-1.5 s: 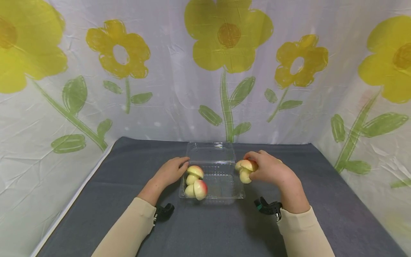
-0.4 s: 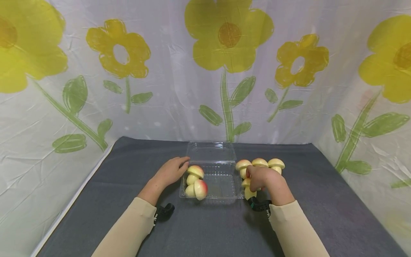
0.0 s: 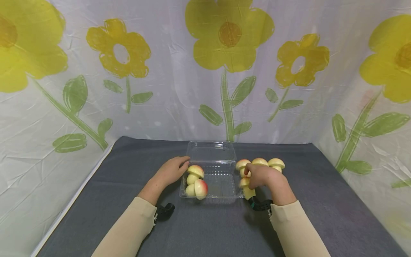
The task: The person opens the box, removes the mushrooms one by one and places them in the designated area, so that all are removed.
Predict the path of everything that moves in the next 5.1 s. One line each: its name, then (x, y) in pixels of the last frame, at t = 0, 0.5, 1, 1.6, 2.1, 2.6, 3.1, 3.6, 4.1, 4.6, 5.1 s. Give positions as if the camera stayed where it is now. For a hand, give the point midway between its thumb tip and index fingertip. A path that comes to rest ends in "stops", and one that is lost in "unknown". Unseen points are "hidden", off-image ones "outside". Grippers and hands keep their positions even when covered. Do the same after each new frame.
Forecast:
toy mushroom with bright red cap: (198, 189) (198, 189) (198, 189) (198, 189) (198, 189) (198, 189) (197, 189) (206, 185) (218, 177) (230, 173) (243, 171)
right hand: (246, 180) (244, 180) (245, 179) (231, 170) (203, 179) (194, 185) (194, 185) (203, 183) (214, 175) (227, 171) (240, 168)

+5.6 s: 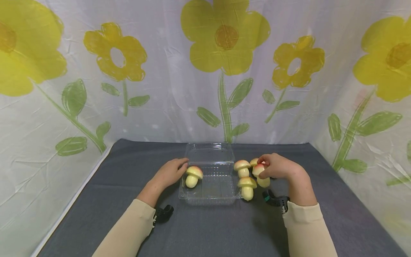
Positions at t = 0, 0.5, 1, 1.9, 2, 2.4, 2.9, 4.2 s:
toy mushroom with bright red cap: (261, 174) (266, 181) (265, 184) stops
right hand: (255, 170) (260, 177) (258, 181) (256, 172) (254, 170) (240, 171) (221, 172) (192, 177)

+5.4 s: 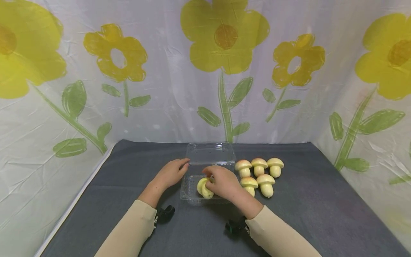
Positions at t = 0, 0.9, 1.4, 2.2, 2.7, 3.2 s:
toy mushroom with yellow and pink cap: (205, 188) (209, 186) (224, 175) (262, 169) (286, 177) hidden
right hand: (202, 178) (207, 178) (221, 170) (258, 165) (282, 173) unknown

